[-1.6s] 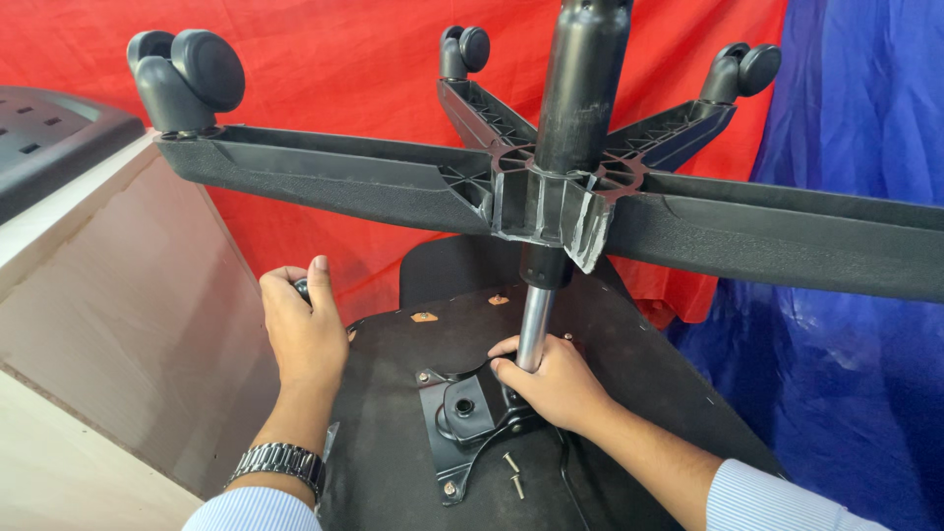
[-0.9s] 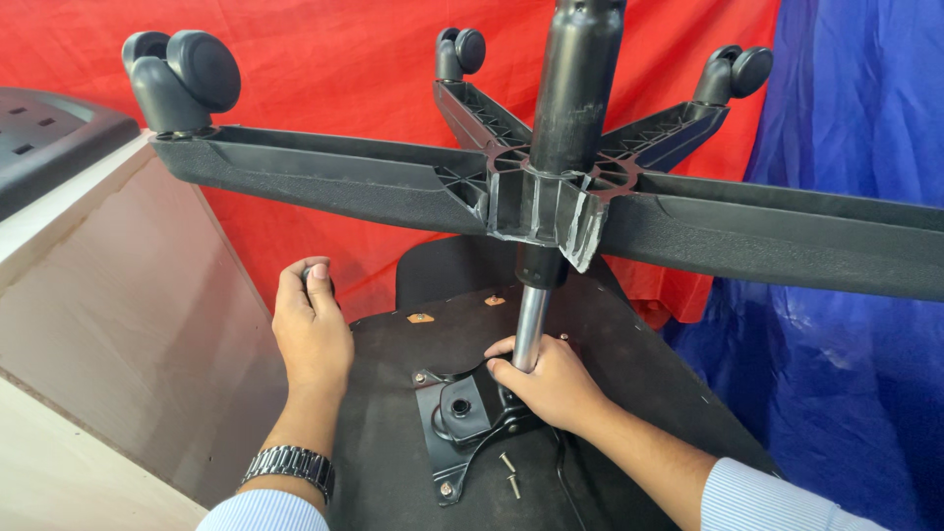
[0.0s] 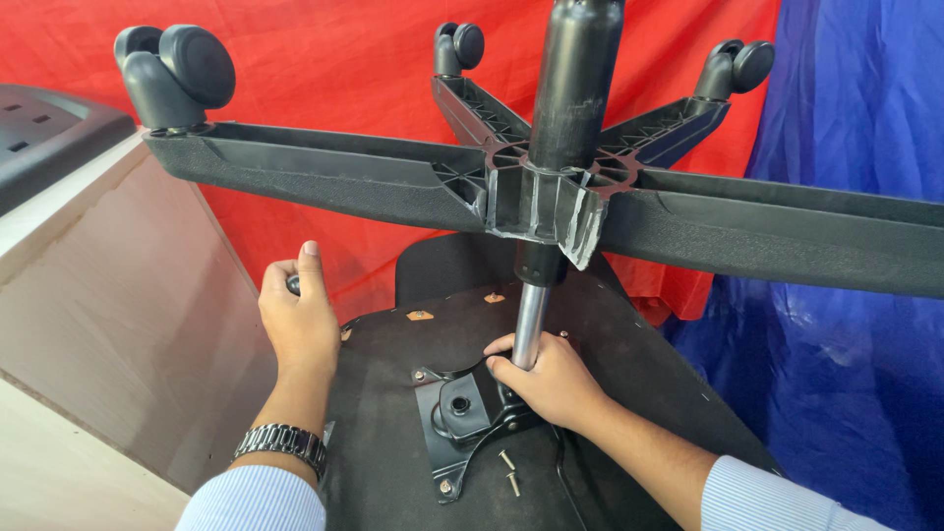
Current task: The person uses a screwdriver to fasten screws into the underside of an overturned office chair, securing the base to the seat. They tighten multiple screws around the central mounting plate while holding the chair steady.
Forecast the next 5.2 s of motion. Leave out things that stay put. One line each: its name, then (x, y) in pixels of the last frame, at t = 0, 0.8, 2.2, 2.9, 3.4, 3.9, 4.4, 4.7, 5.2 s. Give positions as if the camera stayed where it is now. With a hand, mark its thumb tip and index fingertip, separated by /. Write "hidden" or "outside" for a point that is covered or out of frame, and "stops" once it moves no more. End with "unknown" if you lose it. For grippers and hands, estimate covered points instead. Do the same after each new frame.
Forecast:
black-handled screwdriver: (297, 286) (305, 285) (313, 300) (334, 323) (452, 342) (531, 370) (598, 380) (652, 388) (723, 340)
left hand: (310, 251)/(318, 283) (329, 266)/(301, 257) (328, 284)/(312, 283) (293, 277)/(294, 292) (359, 314)/(392, 325) (468, 319)/(475, 328) (469, 308)/(487, 299) (517, 321)/(529, 309) (532, 335)/(537, 340)
right hand: (493, 362)/(489, 357) (494, 362)/(490, 357) (500, 365)/(498, 361) (495, 364)/(492, 357) (536, 344)/(513, 333) (570, 394)/(548, 375) (624, 386)/(610, 393) (675, 412)/(663, 418) (677, 367)/(682, 354)

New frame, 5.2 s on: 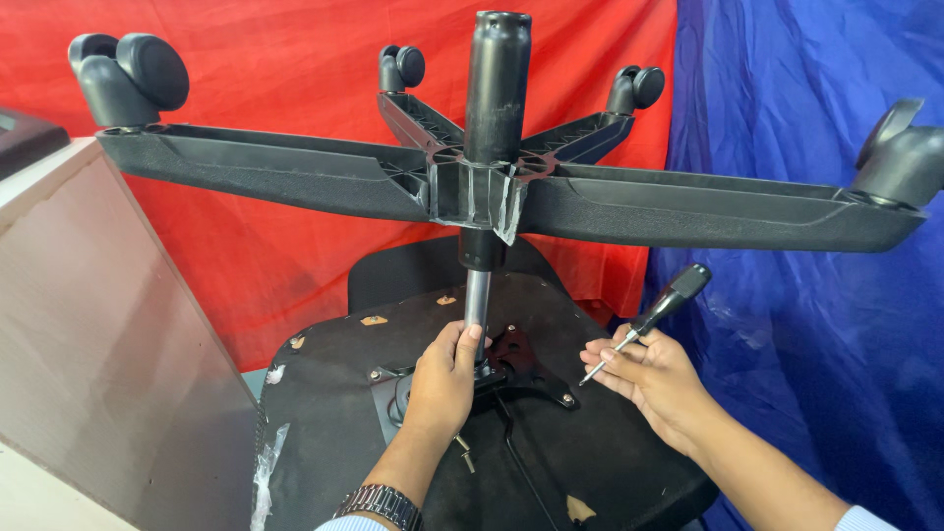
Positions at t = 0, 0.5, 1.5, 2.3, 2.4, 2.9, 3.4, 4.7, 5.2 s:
black-handled screwdriver: (645, 324) (606, 331) (593, 343) (610, 384) (608, 385) (606, 379) (607, 375) (606, 336) (558, 364)
silver screw: (462, 442) (462, 442) (462, 442) (462, 442) (462, 442) (462, 442) (462, 442) (494, 376) (518, 390)
left hand: (475, 326)/(482, 333) (478, 329)/(481, 338) (481, 327)/(484, 337) (480, 420)/(429, 354) (486, 425)/(426, 351) (484, 432)/(426, 360) (465, 378)/(419, 329) (494, 384)/(488, 374) (526, 403)/(512, 387)
right hand: (607, 352)/(611, 341) (578, 364)/(580, 353) (569, 381)/(571, 375) (557, 364)/(548, 367) (554, 365)/(547, 370) (553, 362)/(540, 371) (553, 358)/(543, 368) (569, 337)/(551, 346) (528, 387)/(557, 399)

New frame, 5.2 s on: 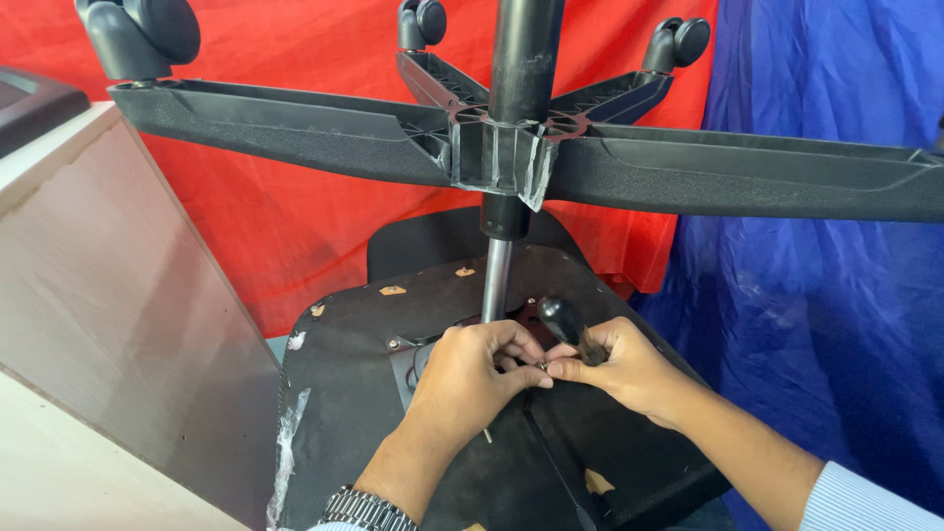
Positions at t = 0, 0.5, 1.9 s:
silver screw: (541, 367) (564, 352) (545, 365)
left hand: (551, 380)/(537, 364) (523, 397)/(460, 293) (510, 383)/(491, 321)
right hand: (550, 365)/(579, 377) (567, 348)/(567, 361) (551, 360)/(551, 376)

